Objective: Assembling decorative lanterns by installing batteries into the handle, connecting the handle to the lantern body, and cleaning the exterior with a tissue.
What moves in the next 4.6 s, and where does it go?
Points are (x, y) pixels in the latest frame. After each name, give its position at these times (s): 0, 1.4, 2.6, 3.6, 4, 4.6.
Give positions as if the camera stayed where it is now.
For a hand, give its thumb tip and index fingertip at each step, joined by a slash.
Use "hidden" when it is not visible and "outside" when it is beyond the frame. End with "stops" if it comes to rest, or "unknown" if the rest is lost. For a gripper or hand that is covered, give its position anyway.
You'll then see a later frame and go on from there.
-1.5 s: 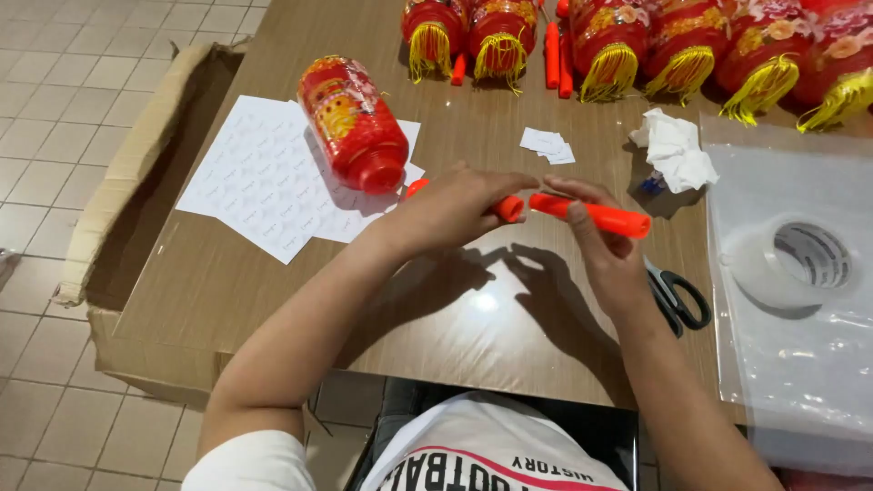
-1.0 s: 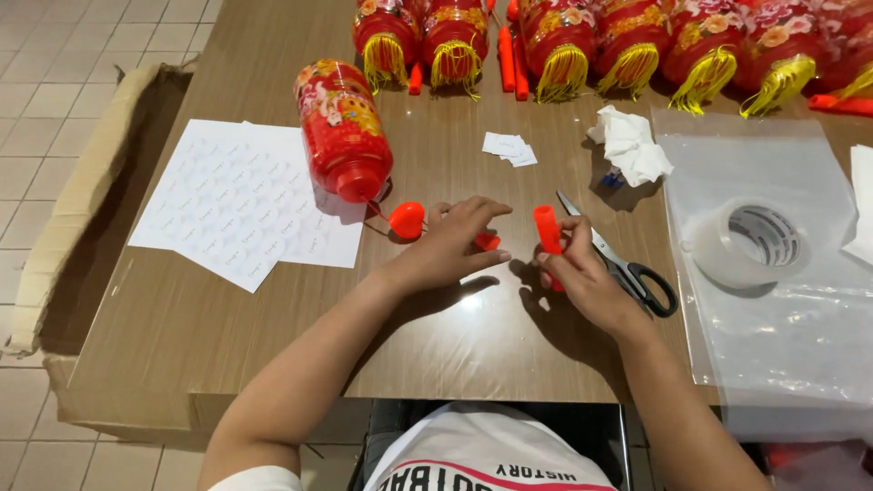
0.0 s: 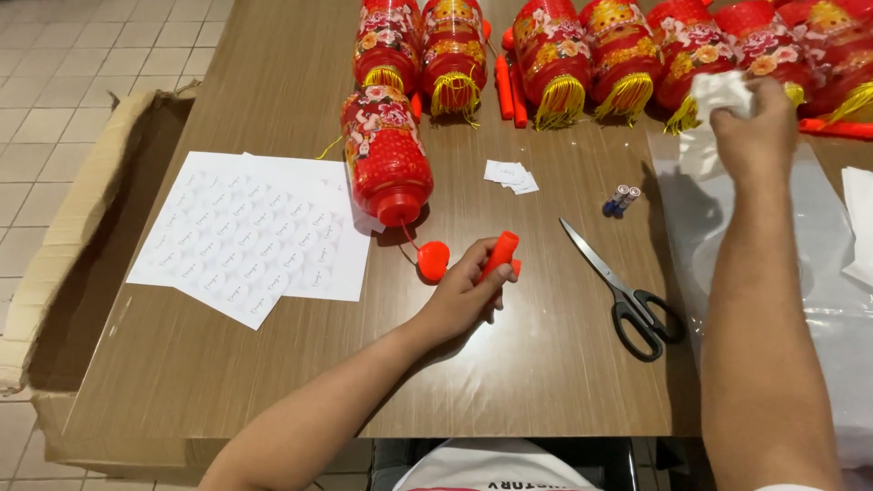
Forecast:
red tube handle: (498, 259) (506, 275) (561, 238) (537, 278) stops
crumpled white tissue: (713, 120) (724, 187) stops
blue and white AA battery: (628, 202) (562, 239) (550, 205) hidden hidden hidden
left hand: (509, 268)/(512, 252) (518, 285)/(513, 273) (516, 289)/(521, 260) (507, 287)/(513, 264) (507, 285)/(511, 266) (505, 274)/(509, 276)
right hand: (719, 118)/(740, 87) (554, 236)/(545, 179) (546, 227)/(546, 206) (521, 290)/(517, 267) (519, 293)/(515, 271) (511, 291)/(509, 273)

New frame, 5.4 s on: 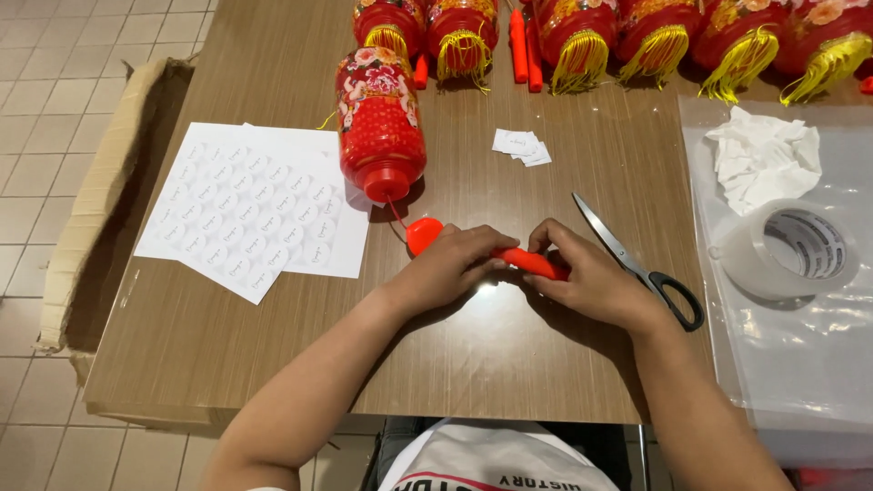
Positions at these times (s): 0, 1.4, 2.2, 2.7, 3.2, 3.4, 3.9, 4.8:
red tube handle: (537, 265) (533, 260) (544, 253) (542, 245) (553, 244) (541, 248) (541, 253) (528, 253)
red handle cap on a wire: (502, 254) (500, 253) (499, 239) (492, 234) (494, 236) stops
left hand: (507, 265)/(516, 249) (512, 267)/(522, 246) (501, 251)/(513, 230) (495, 244)/(506, 224) (497, 246)/(506, 226) (498, 247)/(509, 225) (498, 249)/(508, 227) (500, 255)/(502, 234)
right hand: (531, 280)/(532, 255) (533, 247)/(514, 254) (535, 276)/(539, 237) (542, 265)/(548, 240) (548, 246)/(546, 241) (554, 231)/(548, 261) (548, 241)/(540, 266) (519, 259)/(504, 252)

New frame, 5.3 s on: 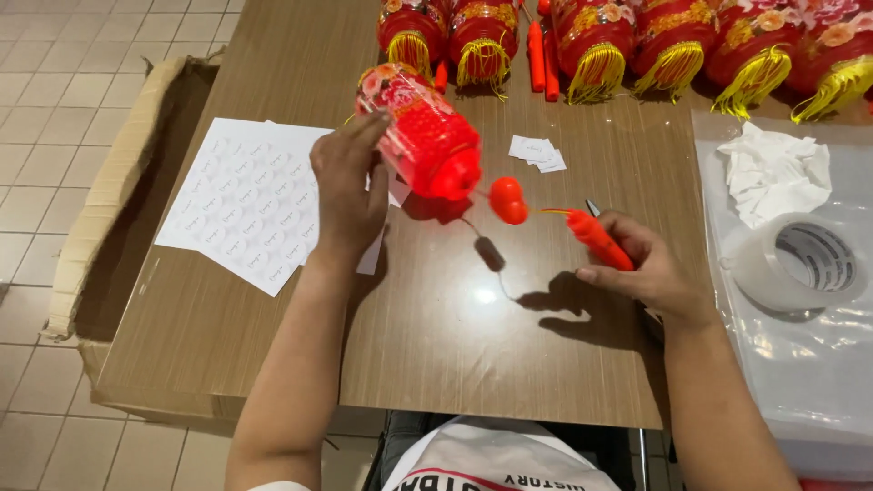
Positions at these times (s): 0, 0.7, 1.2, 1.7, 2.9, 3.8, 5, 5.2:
red floral lantern with yellow tassel: (420, 134) (526, 235) (491, 199) (505, 207) (534, 235) (502, 181) (402, 126) (380, 149)
red tube handle: (604, 245) (723, 207) (601, 234) (599, 226) (629, 220) (624, 218) (563, 232) (553, 248)
red handle cap on a wire: (578, 221) (753, 173) (603, 173) (607, 171) (647, 188) (638, 170) (537, 205) (518, 229)
left hand: (382, 158)/(389, 119) (494, 288)/(489, 185) (439, 178)/(492, 184) (471, 199)/(496, 193) (498, 266)/(520, 217) (496, 245)/(459, 169) (405, 179)/(384, 108) (384, 200)/(387, 123)
right hand: (580, 274)/(586, 247) (724, 255)/(685, 243) (607, 217)/(577, 228) (592, 237)/(575, 229) (596, 261)/(591, 211) (594, 226)/(596, 203) (552, 243)/(555, 224) (541, 258)/(538, 232)

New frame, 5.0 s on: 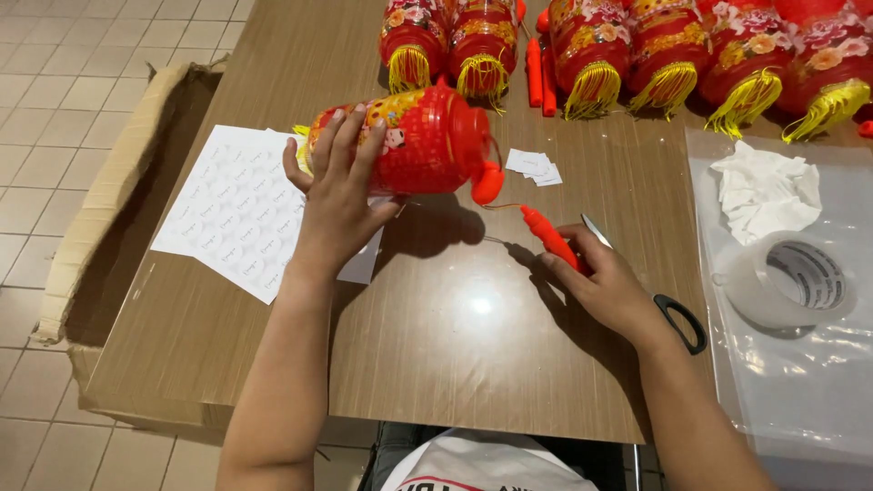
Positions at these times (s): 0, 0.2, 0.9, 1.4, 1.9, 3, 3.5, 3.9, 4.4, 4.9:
red floral lantern with yellow tassel: (398, 142) (378, 163) (390, 140) stops
red tube handle: (558, 245) (547, 262) (539, 274) (537, 272) (539, 258) (547, 244) stops
red handle cap on a wire: (532, 218) (513, 242) (495, 257) (493, 262) (484, 244) (494, 226) (492, 223) stops
left hand: (402, 190)/(382, 121) (381, 210)/(386, 135) (483, 256)/(484, 205) (505, 273)/(500, 261) (494, 261)/(492, 237) unknown
right hand: (546, 256)/(550, 237) (536, 271)/(533, 245) (535, 287)/(521, 272) (529, 289)/(525, 269) (541, 278)/(544, 264) (546, 258)/(554, 252) (546, 258)/(555, 251) (544, 249)/(555, 254) stops

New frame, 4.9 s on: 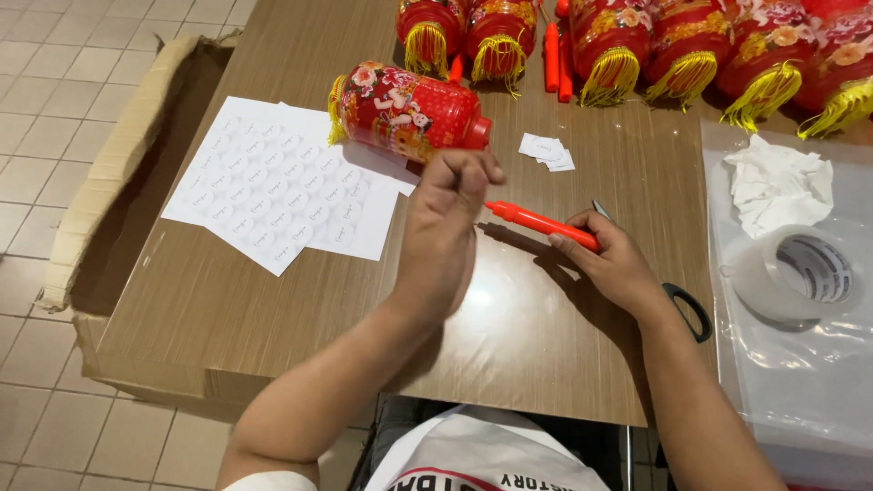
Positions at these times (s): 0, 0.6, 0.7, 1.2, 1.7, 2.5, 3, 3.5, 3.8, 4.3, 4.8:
red tube handle: (554, 228) (571, 225) (571, 225) (575, 225) (561, 228) (558, 230) (589, 210) (570, 232) (574, 222) (578, 221) (586, 236)
red handle cap on a wire: (501, 209) (506, 205) (505, 206) (507, 217) (501, 212) (501, 219) (514, 249) hidden hidden hidden hidden
blue and white AA battery: hidden hidden hidden hidden hidden hidden (531, 199) (506, 244) (508, 244) (504, 233) (522, 255)
left hand: (481, 177)/(488, 188) (500, 204)/(484, 213) (506, 214)/(495, 203) (512, 225)/(510, 208) (508, 217)/(506, 210) (511, 215)/(503, 212) (516, 261)/(514, 238) (495, 194)/(538, 220) (503, 196)/(544, 236) (495, 192)/(536, 223) (519, 216)/(555, 247)
right hand: (556, 239)/(565, 242) (565, 232)/(562, 241) (566, 229)/(560, 243) (573, 226)/(566, 242) (562, 247)/(563, 232) (556, 253)/(551, 234) (569, 233)/(577, 209) (562, 253)/(561, 228) (578, 243)/(575, 222) (580, 244)/(587, 217) (588, 244)/(588, 226)

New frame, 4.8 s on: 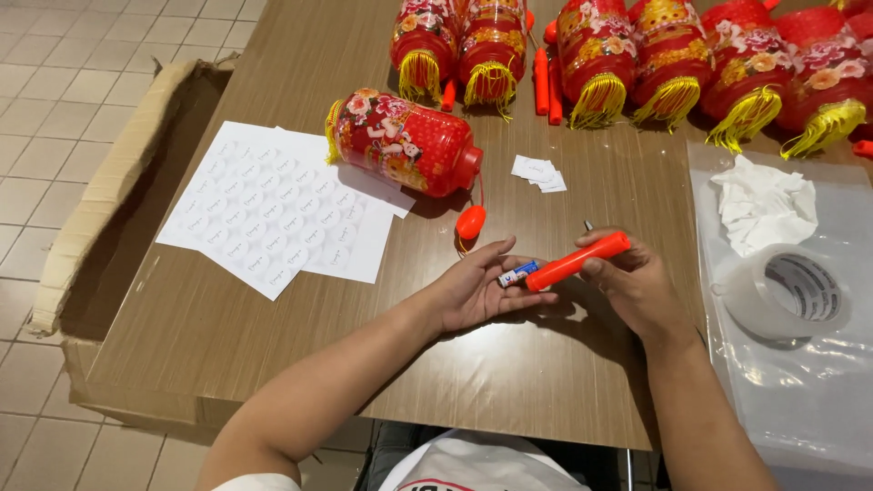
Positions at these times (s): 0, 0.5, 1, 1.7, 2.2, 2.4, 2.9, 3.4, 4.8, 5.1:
red tube handle: (578, 261) (588, 251) (649, 198) stops
blue and white AA battery: (517, 274) (510, 281) (489, 230) (512, 252) (491, 243) (500, 251) (515, 254) (516, 257) (635, 234) (632, 236)
blue and white AA battery: hidden (528, 278) (506, 244) (526, 276) (596, 222) (614, 210) (625, 217) stops
left hand: (513, 237)/(549, 266) (524, 259)/(544, 274) (501, 229)/(514, 235) (526, 254)/(533, 263) (506, 240)/(511, 239) (511, 256)/(520, 248) (520, 263)/(522, 234) (529, 264)/(522, 256) (513, 288)/(514, 273) (507, 280)/(506, 275)
right hand: (582, 263)/(581, 245) (599, 254)/(594, 236) (637, 223)/(664, 228) (527, 290)/(529, 258) (591, 236)/(607, 237) (604, 224)/(625, 206) (616, 226)/(629, 212) (609, 226)/(647, 204) (624, 254)/(640, 228) (677, 235)/(692, 212)

